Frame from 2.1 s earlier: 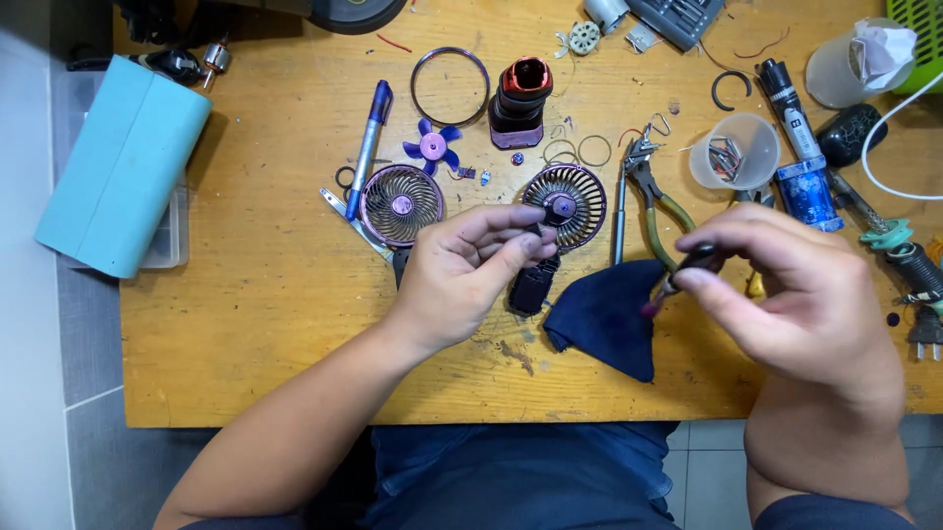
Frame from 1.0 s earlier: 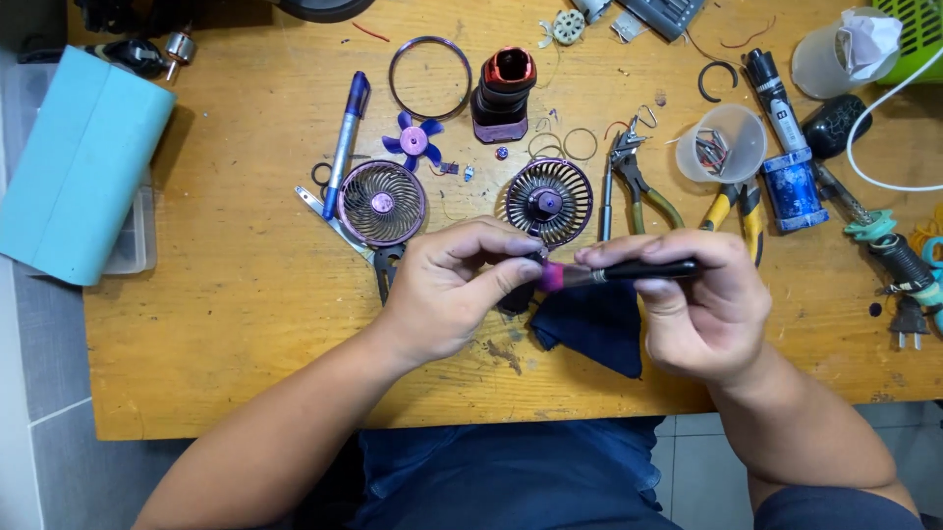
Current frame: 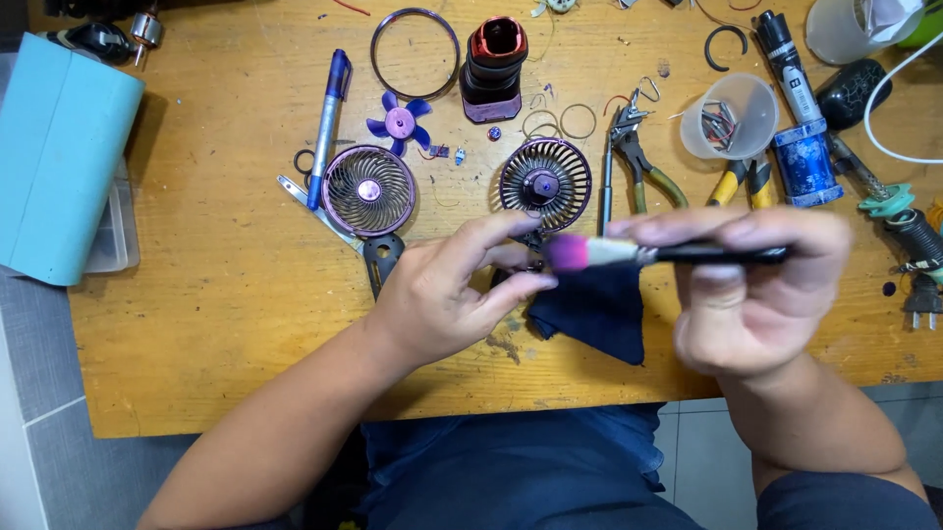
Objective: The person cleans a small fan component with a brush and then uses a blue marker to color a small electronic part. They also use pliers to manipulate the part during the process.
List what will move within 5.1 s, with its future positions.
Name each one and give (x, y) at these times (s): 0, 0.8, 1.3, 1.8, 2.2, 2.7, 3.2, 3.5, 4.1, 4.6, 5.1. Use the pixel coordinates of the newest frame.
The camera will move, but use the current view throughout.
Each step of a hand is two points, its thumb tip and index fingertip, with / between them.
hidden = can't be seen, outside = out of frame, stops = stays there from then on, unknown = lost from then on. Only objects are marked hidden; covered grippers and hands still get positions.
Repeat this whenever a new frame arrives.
pink-tipped brush with black handle: (663, 253) (648, 272) (666, 252) (661, 275) (602, 306) (639, 238) (639, 256) stops
small black electronic part: (539, 265) (531, 253) (541, 254) (535, 249) (531, 248) (526, 244) (505, 238) (536, 285) hidden hidden hidden
dark blue cloth: (592, 306) (592, 306) (592, 306) (592, 306) (592, 306) (592, 306) (592, 306) (592, 306) (611, 285) (570, 311) (570, 311)
blue and silver marker: (327, 130) (327, 130) (327, 130) (327, 130) (327, 130) (327, 130) (327, 130) (327, 130) (327, 130) (327, 130) (327, 152)
left hand: (541, 282)/(527, 220) (532, 267)/(543, 228) (531, 268)/(549, 237) (527, 259)/(539, 238) (521, 255)/(543, 245) (514, 253)/(522, 238) (489, 247)/(492, 235) (522, 292)/(526, 282) (538, 404)/(528, 405) (527, 396)/(527, 396) (531, 397)/(524, 395)
right hand: (703, 260)/(724, 232) (687, 283)/(714, 269) (690, 270)/(711, 245) (678, 305)/(702, 276) (625, 323)/(633, 303) (624, 257)/(619, 211) (916, 110)/outside (827, 226)/(828, 211) (653, 299)/(646, 285) (589, 239)/(557, 230) (352, 100)/(347, 103)

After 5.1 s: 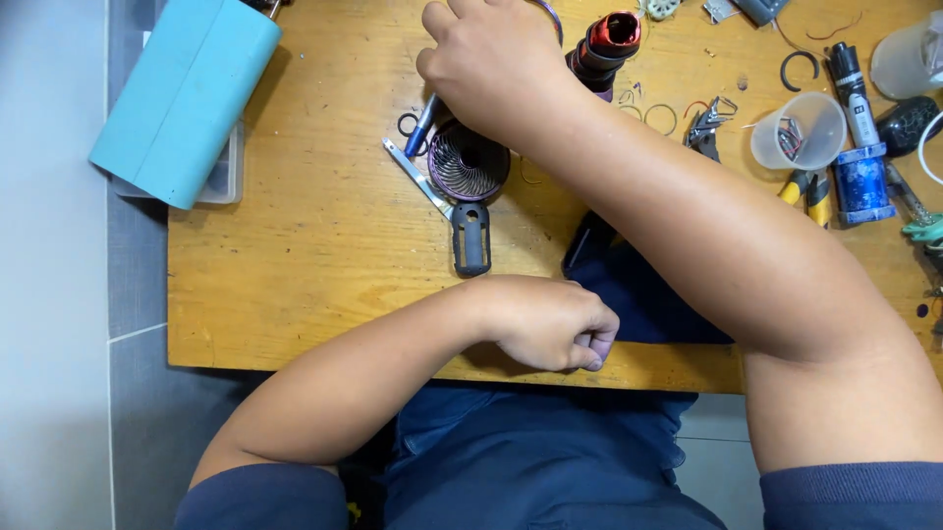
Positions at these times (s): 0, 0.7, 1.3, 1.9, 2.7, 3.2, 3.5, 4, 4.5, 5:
small black electronic part: hidden hidden hidden (640, 295) (597, 177) (614, 204) (666, 289) (647, 245) (626, 216) (633, 217)
dark blue cloth: (637, 297) (633, 282) (297, 148) (336, 141) stops
blue and silver marker: (427, 115) (663, 309) (336, 177) (740, 145) (704, 149) (710, 141) (706, 170) (740, 149) (793, 220) (795, 246)
blue marker cap: hidden hidden hidden (718, 227) (684, 212) (687, 223) (689, 229) (682, 216) (684, 198) (684, 198)
left hand: (595, 363)/(587, 362) (595, 372)/(581, 374) (595, 372)/(590, 377) (631, 302)/(628, 295) (590, 184)/(589, 179) (609, 213)/(608, 210) (658, 288)/(652, 283) (640, 253)/(642, 247) (613, 222)/(618, 214) (623, 235)/(622, 199)
right hand: (460, 69)/(455, 71) (658, 328)/(665, 314) (378, 175)/(386, 144) (727, 169)/(710, 157) (694, 171)/(664, 174) (710, 159)/(675, 154) (692, 187)/(672, 188) (725, 172)/(704, 163) (752, 224)/(754, 203) (746, 250)/(734, 224)

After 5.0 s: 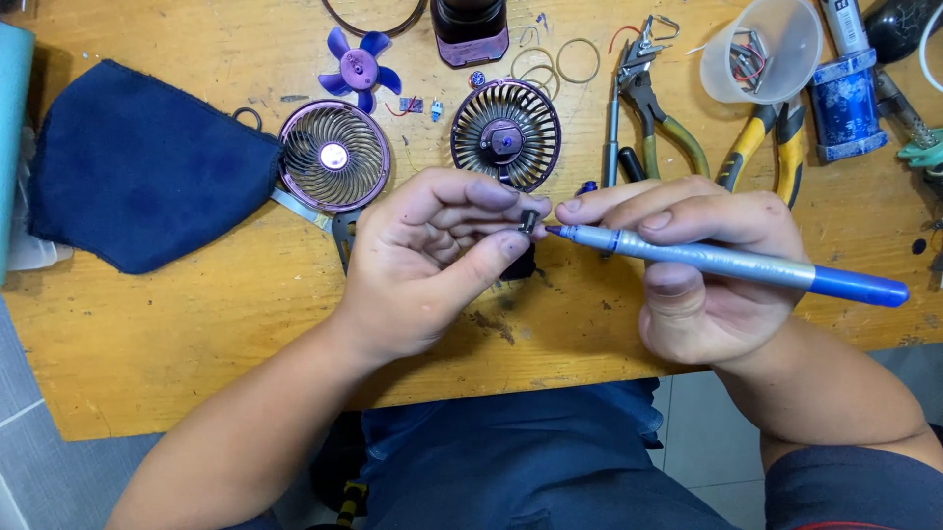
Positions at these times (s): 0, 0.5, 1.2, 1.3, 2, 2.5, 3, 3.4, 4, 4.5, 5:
small black electronic part: (528, 222) (534, 233) (536, 234) (533, 234) (539, 236) (540, 236) (541, 239) stops
blue and silver marker: (725, 262) (720, 284) (720, 299) (710, 303) (719, 310) (725, 303) (738, 299) (727, 302) (725, 303) (728, 308) (743, 305)
right hand: (661, 270)/(649, 227) (654, 291)/(640, 252) (640, 301)/(634, 262) (637, 305)/(632, 266) (639, 306)/(637, 271) (645, 307)/(641, 266) (656, 304)/(643, 265) (648, 306)/(645, 265) (647, 305)/(644, 265) (647, 307)/(641, 270) (656, 309)/(651, 274)

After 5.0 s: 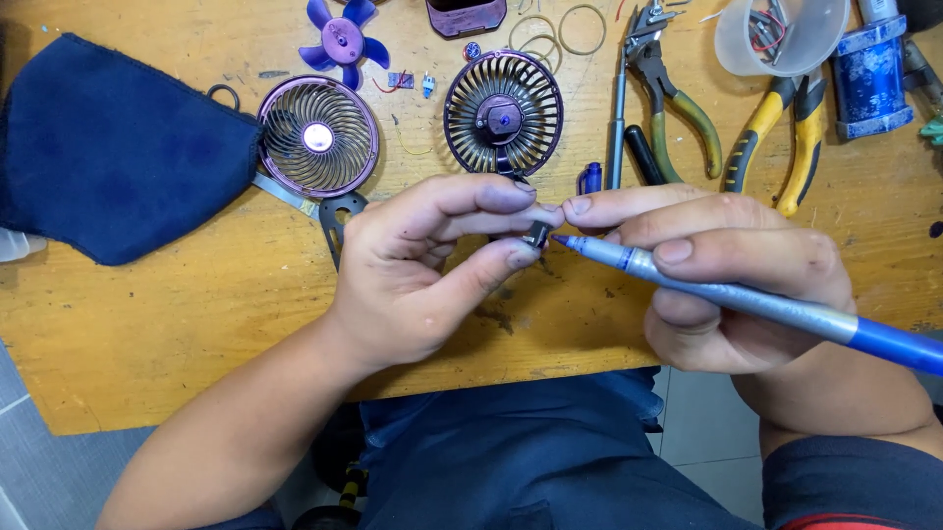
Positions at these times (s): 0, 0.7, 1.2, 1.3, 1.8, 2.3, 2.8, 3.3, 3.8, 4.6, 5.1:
small black electronic part: (536, 234) (535, 232) (535, 231) (536, 231) (538, 234) (538, 238) (539, 242) (542, 243) (544, 248) (541, 253) (538, 256)
blue and silver marker: (757, 302) (743, 307) (738, 309) (737, 316) (745, 314) (739, 315) (754, 318) (753, 313) (757, 307) (763, 297) (731, 291)
left hand: (523, 254)/(517, 194) (522, 250)/(522, 195) (523, 252)/(522, 196) (523, 252)/(521, 195) (526, 251)/(523, 195) (529, 251)/(513, 204) (527, 249)/(522, 212) (522, 251)/(529, 214) (526, 251)/(535, 222) stops
right hand: (662, 305)/(657, 266) (648, 308)/(647, 266) (650, 309)/(652, 266) (646, 310)/(646, 270) (652, 306)/(651, 264) (647, 306)/(643, 269) (654, 311)/(651, 278) (654, 309)/(644, 269) (656, 309)/(646, 271) (662, 297)/(652, 259) (649, 284)/(641, 255)

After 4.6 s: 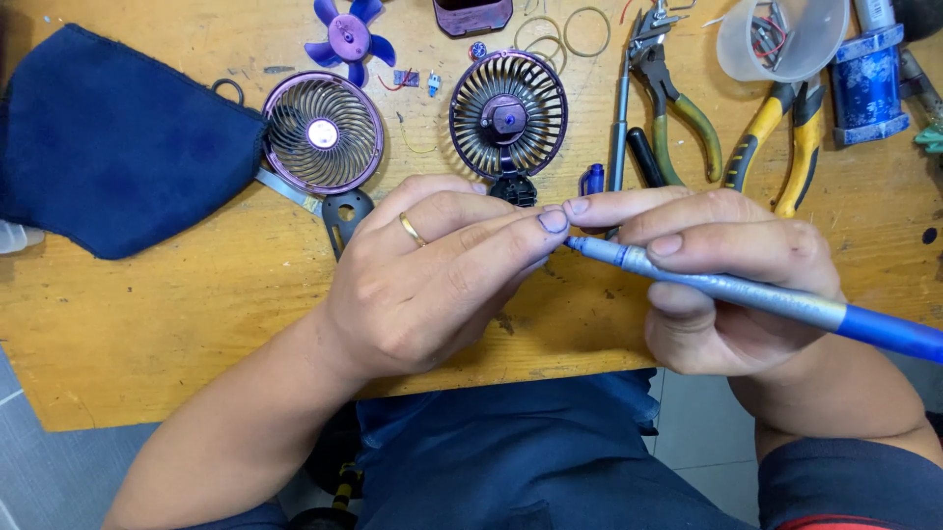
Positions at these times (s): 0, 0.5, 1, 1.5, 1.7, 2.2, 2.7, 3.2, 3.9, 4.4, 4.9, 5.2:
blue and silver marker: (766, 297) (735, 291) (740, 290) (737, 298) (744, 296) (735, 306) (726, 311) (755, 306) (755, 309) (749, 313) (771, 314) (754, 318)
left hand: (529, 250)/(551, 221) (529, 251)/(547, 218) (523, 248)/(537, 220) (526, 245)/(538, 225) (525, 246)/(539, 224) (520, 253)/(533, 223) (524, 252)/(474, 224) (525, 256)/(474, 227) (530, 258)/(481, 226) stops
right hand: (666, 297)/(657, 259) (654, 284)/(646, 255) (658, 294)/(645, 258) (657, 303)/(647, 259) (659, 299)/(645, 259) (649, 306)/(637, 265) (640, 309)/(635, 268) (661, 310)/(644, 269) (657, 312)/(645, 270) (658, 315)/(647, 276) (665, 312)/(651, 275) (662, 317)/(653, 280)

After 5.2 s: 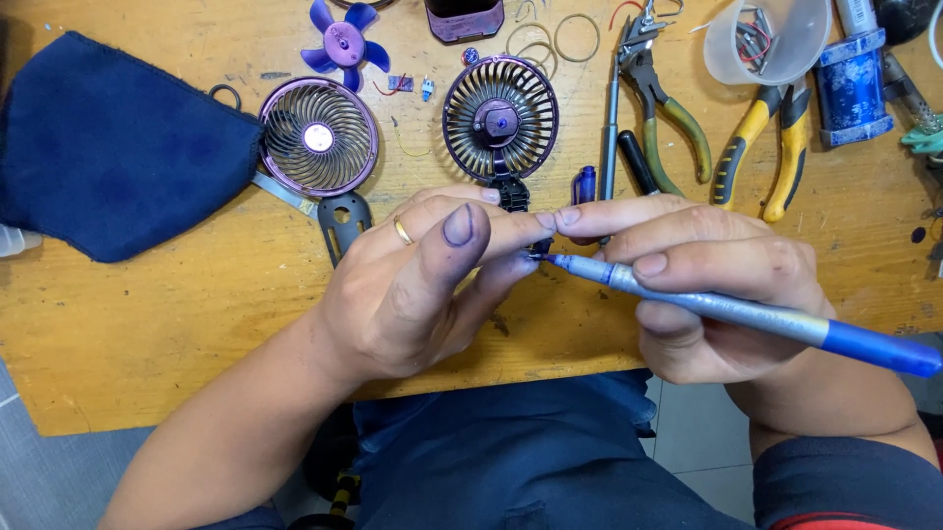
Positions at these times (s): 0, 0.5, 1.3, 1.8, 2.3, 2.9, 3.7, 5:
small black electronic part: (538, 249) (540, 250) (546, 256) (550, 254) (547, 260) (538, 243) (551, 267) (547, 269)
blue and silver marker: (740, 311) (766, 311) (652, 284) (663, 284) (651, 269) (650, 267) (798, 295) (778, 334)
left hand: (522, 256)/(472, 223) (523, 255)/(473, 218) (531, 267)/(483, 88) (521, 266)/(539, 232) (527, 265)/(537, 272) (532, 262)/(537, 238) (536, 273)/(537, 241) (538, 278)/(536, 244)
right hand: (651, 311)/(642, 276) (666, 311)/(659, 271) (572, 268)/(605, 278) (566, 269)/(619, 276) (555, 273)/(601, 260) (562, 265)/(609, 255) (692, 311)/(679, 269) (652, 330)/(639, 293)

